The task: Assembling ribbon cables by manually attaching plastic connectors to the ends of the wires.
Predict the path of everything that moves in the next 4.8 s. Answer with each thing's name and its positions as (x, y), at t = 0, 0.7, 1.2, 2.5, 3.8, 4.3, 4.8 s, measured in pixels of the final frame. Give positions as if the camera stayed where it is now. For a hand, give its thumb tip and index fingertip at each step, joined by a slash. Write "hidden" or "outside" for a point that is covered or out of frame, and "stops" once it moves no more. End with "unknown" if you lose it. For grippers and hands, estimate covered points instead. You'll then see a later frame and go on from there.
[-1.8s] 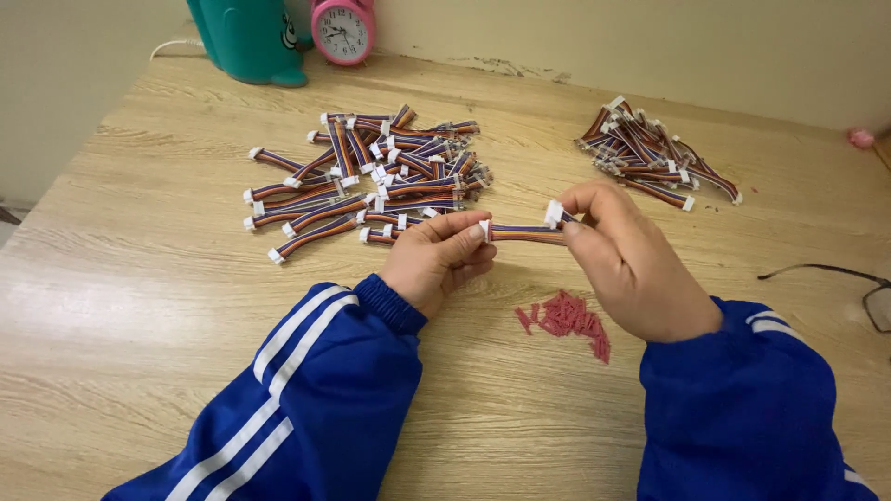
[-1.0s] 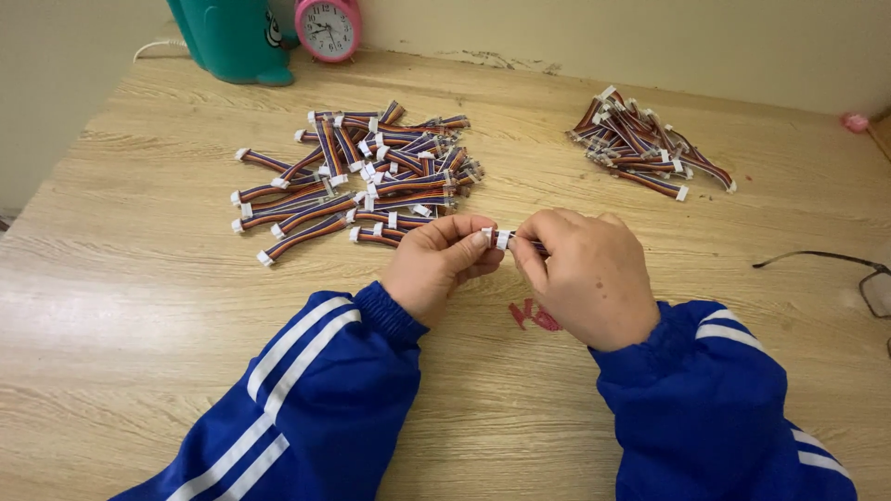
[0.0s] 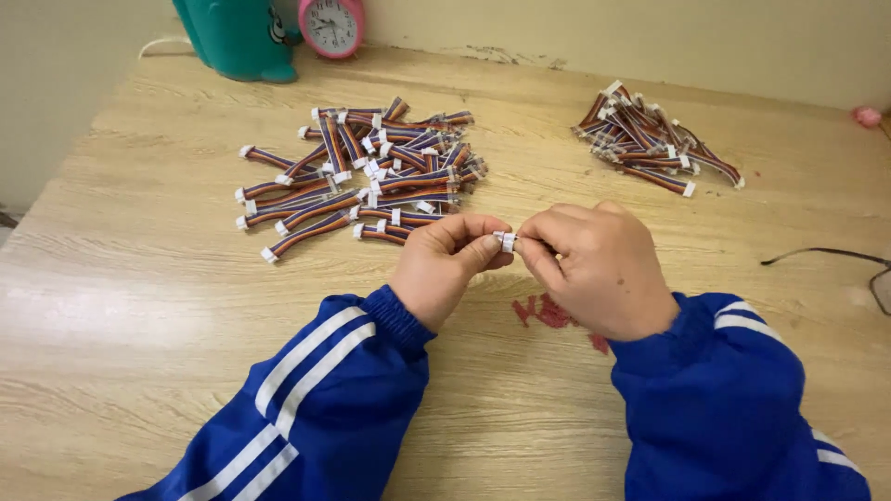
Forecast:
multicolored ribbon cable with white connector: (498, 241) (509, 226) (509, 231) (509, 231) (499, 241) (509, 221) (513, 222)
multicolored ribbon cable with white connector: (537, 246) (533, 245) (536, 251) (540, 246) (543, 244) (545, 211) (582, 218)
left hand: (498, 237)/(505, 226) (484, 226)/(488, 215) (493, 232)/(495, 224) (495, 233)/(496, 222) (497, 240)/(500, 226) (474, 222)/(479, 211) (467, 217)/(475, 205)
right hand: (519, 237)/(525, 248) (514, 235)/(524, 246) (512, 243)/(524, 257) (518, 244)/(521, 251) (522, 237)/(527, 245) (555, 213)/(543, 217) (544, 218)/(561, 237)

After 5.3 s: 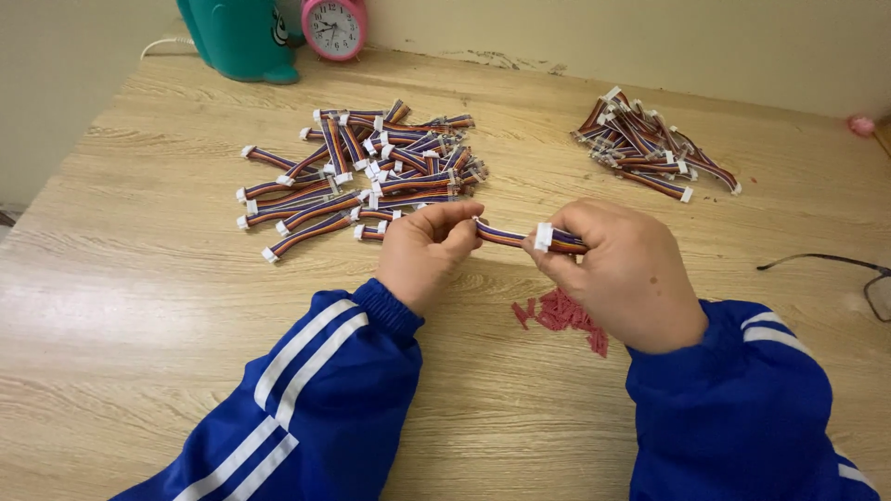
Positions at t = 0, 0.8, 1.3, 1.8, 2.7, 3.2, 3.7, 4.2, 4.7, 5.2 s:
multicolored ribbon cable with white connector: (507, 237) (499, 235) (506, 232) (468, 195) (417, 209) stops
multicolored ribbon cable with white connector: (564, 241) (556, 252) (565, 240) (605, 216) (695, 195) (699, 189) (579, 186) (542, 216) (568, 217) (601, 211)
multicolored ribbon cable with white connector: hidden hidden hidden hidden hidden hidden (556, 163) (539, 194) (533, 230) (531, 224)
left hand: (473, 223)/(483, 210) (471, 219)/(477, 206) (468, 209)/(472, 207) (417, 183)/(421, 180) (391, 181)/(388, 172) (466, 206)/(476, 190) (501, 244)/(496, 212) (504, 237)/(504, 205) (475, 214)/(483, 202) (485, 218)/(490, 203)
right hand: (535, 247)/(551, 252) (538, 259)/(549, 267) (542, 246)/(549, 250) (577, 224)/(581, 198) (681, 200)/(688, 185) (668, 197)/(688, 182) (545, 194)/(556, 196) (511, 222)/(506, 221) (580, 188)/(523, 217) (559, 227)/(556, 215)

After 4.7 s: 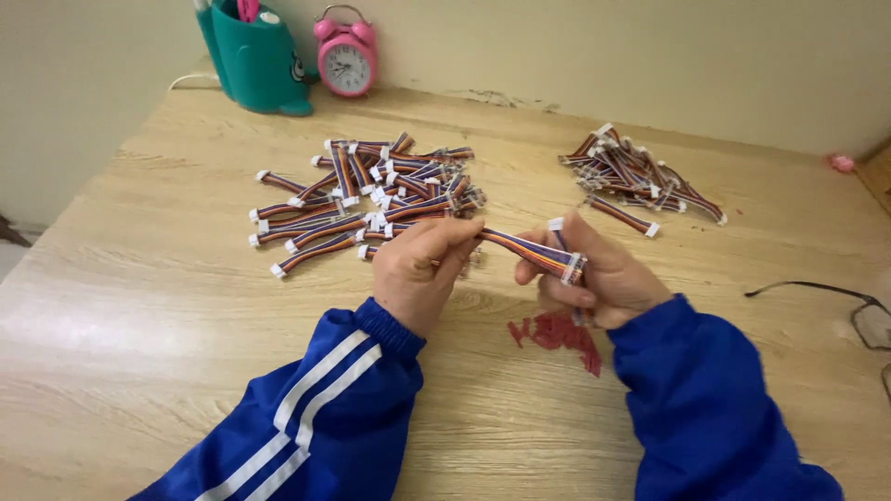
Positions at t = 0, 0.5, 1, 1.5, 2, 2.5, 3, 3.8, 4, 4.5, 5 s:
multicolored ribbon cable with white connector: (561, 239) (593, 235) (572, 243) (594, 236) (549, 308) (524, 314) (535, 300) (563, 245) (567, 239) (554, 244) (550, 267)
multicolored ribbon cable with white connector: (529, 250) (528, 246) (519, 256) (527, 251) (513, 232) (518, 243) (519, 246) (510, 260) (520, 265) (520, 270) (509, 269)
small red plastic clip: hidden hidden hidden hidden hidden hidden hidden hidden (520, 254) (513, 262) (503, 270)
left hand: (475, 236)/(483, 225) (485, 240)/(490, 227) (493, 254)/(487, 246) (483, 251)/(486, 240) (467, 239)/(466, 238) (474, 246)/(472, 240) (477, 247)/(474, 243) (488, 257)/(482, 241) (489, 264)/(496, 252) (504, 263)/(503, 256) (498, 260)/(500, 267)
right hand: (572, 213)/(519, 239) (554, 249)/(551, 239) (535, 253)/(539, 252) (555, 250)/(557, 248) (522, 332)/(532, 346) (514, 335)/(532, 326) (528, 325)/(539, 316) (528, 260)/(525, 257) (533, 242)/(530, 240) (517, 249)/(517, 251) (515, 271)/(511, 267)

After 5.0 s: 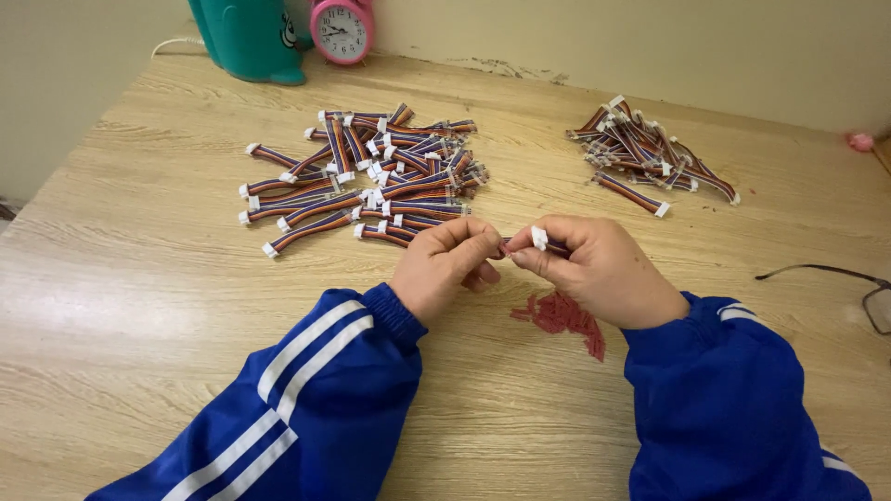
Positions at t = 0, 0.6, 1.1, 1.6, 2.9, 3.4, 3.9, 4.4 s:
multicolored ribbon cable with white connector: (554, 245) (551, 249) (557, 240) (552, 245) (548, 249) (542, 252) (545, 252) (536, 256)
multicolored ribbon cable with white connector: (510, 246) (515, 245) (524, 235) (519, 240) (516, 247) (511, 248) stops
left hand: (498, 237)/(500, 245) (498, 234)/(501, 244) (492, 235)/(499, 232) (498, 249)/(500, 231) (506, 249)/(503, 236) (497, 249)/(492, 231) (495, 250)/(486, 227) (499, 246)/(498, 234)
right hand: (517, 249)/(512, 245) (506, 257)/(496, 230) (515, 242)/(511, 217) (511, 250)/(509, 224) (512, 255)/(514, 236) (508, 259)/(506, 239) (505, 254)/(503, 237) (502, 256)/(498, 237)

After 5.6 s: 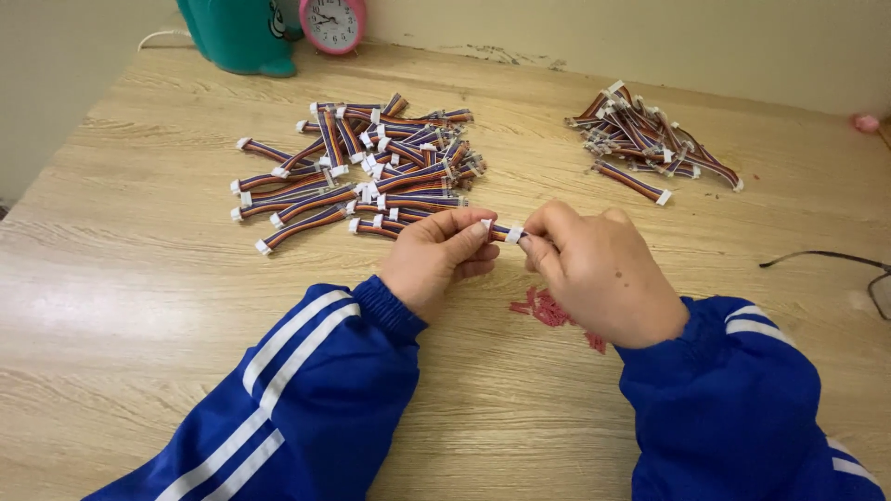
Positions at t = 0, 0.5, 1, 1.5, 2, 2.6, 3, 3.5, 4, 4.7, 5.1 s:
left hand: (483, 228)/(491, 218) (489, 234)/(495, 221) (491, 236)/(495, 223) (491, 235)/(497, 224) (494, 239)/(499, 226) (494, 247)/(499, 234) (491, 238)/(498, 225) (482, 229)/(487, 219) (492, 233)/(496, 221) stops
right hand: (527, 240)/(531, 238) (520, 234)/(528, 239) (518, 236)/(523, 244) (512, 237)/(518, 244) (512, 239)/(516, 248) (513, 244)/(519, 254) (515, 241)/(521, 249) (514, 241)/(519, 245) (521, 249)/(522, 256) (524, 244)/(522, 247) (527, 241)/(526, 246)

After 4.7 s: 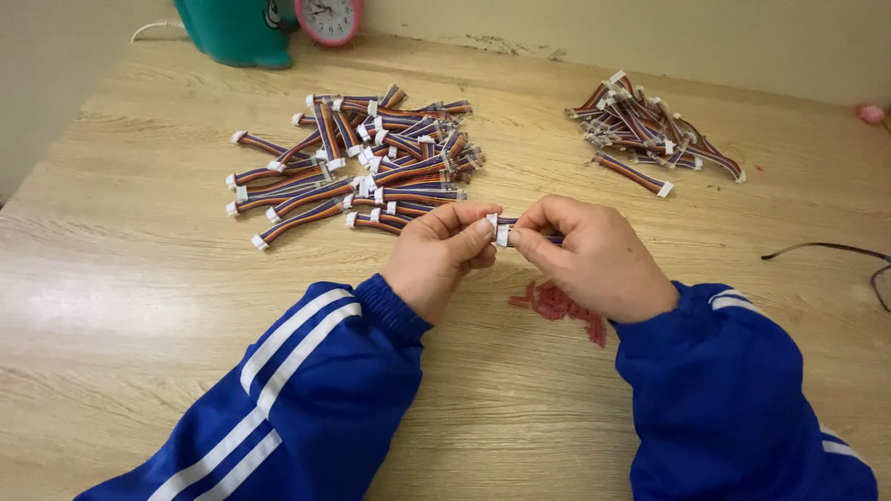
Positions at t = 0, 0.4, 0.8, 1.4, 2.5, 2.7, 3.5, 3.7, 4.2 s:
multicolored ribbon cable with white connector: (542, 238) (545, 236) (547, 238) (548, 236) (698, 185) (684, 189) (569, 212) (541, 229) (573, 219)
multicolored ribbon cable with white connector: (508, 221) (497, 229) (501, 234) (502, 233) (427, 177) (430, 195) stops
multicolored ribbon cable with white connector: (632, 174) (632, 174) (632, 174) (632, 174) (632, 174) (632, 174) (525, 195) (529, 195) (522, 221)
left hand: (492, 221)/(497, 210) (495, 226)/(498, 210) (500, 233)/(503, 219) (502, 236)/(504, 223) (392, 161)/(385, 145) (393, 164)/(384, 140) (517, 235)/(516, 203) (521, 229)/(524, 209) (486, 223)/(502, 218)
right hand: (523, 238)/(521, 241) (527, 234)/(526, 239) (529, 238)/(527, 242) (531, 233)/(528, 237) (676, 183)/(683, 187) (675, 186)/(671, 176) (531, 217)/(546, 194) (507, 238)/(519, 206) (534, 215)/(532, 196)

